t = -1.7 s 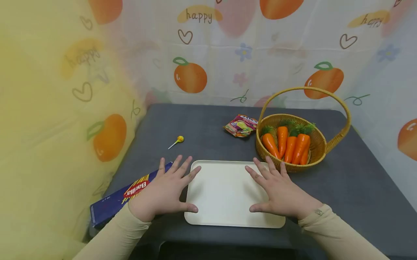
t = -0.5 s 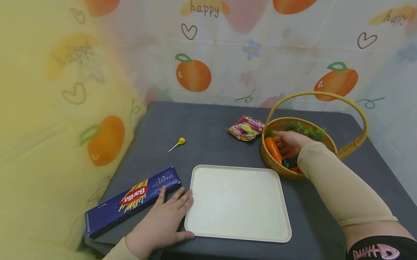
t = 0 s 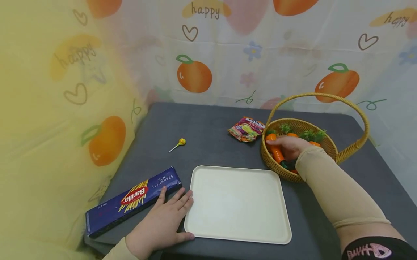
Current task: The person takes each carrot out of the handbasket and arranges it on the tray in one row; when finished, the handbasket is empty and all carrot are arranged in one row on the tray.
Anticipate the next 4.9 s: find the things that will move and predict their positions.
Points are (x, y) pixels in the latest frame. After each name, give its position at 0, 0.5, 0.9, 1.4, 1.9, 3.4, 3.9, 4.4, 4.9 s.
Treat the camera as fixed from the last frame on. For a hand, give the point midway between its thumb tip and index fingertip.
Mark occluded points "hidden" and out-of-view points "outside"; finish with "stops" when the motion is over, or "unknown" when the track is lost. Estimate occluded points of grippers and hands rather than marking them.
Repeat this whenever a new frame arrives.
orange toy carrot: (275, 149) (287, 142) (258, 168) (215, 199) (195, 202) stops
orange toy carrot: (292, 136) (292, 136) (292, 136) (292, 136) (292, 136) (283, 147) (275, 143) (277, 138) (285, 143)
right hand: (262, 142) (274, 128) (247, 148) (210, 177) (203, 189) (293, 133) (273, 132) (269, 125) (278, 126)

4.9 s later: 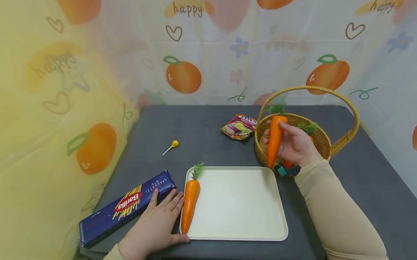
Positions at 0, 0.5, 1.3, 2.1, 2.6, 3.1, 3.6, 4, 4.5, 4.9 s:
orange toy carrot: (275, 139) (236, 178) (203, 204) stops
orange toy carrot: (291, 151) (291, 151) (291, 151) (291, 151) (291, 151) (286, 148) (268, 141) (267, 139) (268, 135) (278, 131)
right hand: (268, 122) (229, 159) (207, 186) (251, 148) (305, 126) (297, 132) (273, 128) (263, 128) (256, 125) (267, 116)

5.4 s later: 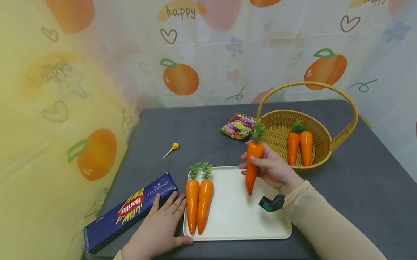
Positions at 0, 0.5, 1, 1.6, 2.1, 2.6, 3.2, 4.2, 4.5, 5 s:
orange toy carrot: (253, 166) (223, 201) (217, 206) stops
orange toy carrot: (293, 148) (293, 148) (293, 148) (293, 148) (293, 148) (293, 148) (274, 141) (269, 133) (273, 124) (282, 131)
right hand: (241, 149) (219, 180) (217, 188) (223, 188) (262, 145) (310, 125) (282, 125) (255, 123) (264, 109) (273, 111)

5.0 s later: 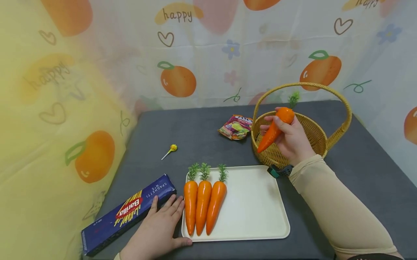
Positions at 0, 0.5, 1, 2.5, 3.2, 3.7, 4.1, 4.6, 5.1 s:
orange toy carrot: (276, 129) (256, 165) (241, 196) (240, 206) stops
orange toy carrot: (299, 142) (299, 142) (299, 142) (299, 142) (287, 143) (272, 132) (269, 129) (263, 120) (264, 122)
right hand: (269, 111) (246, 146) (237, 173) (306, 118) (297, 124) (289, 121) (283, 121) (270, 113) (261, 114)

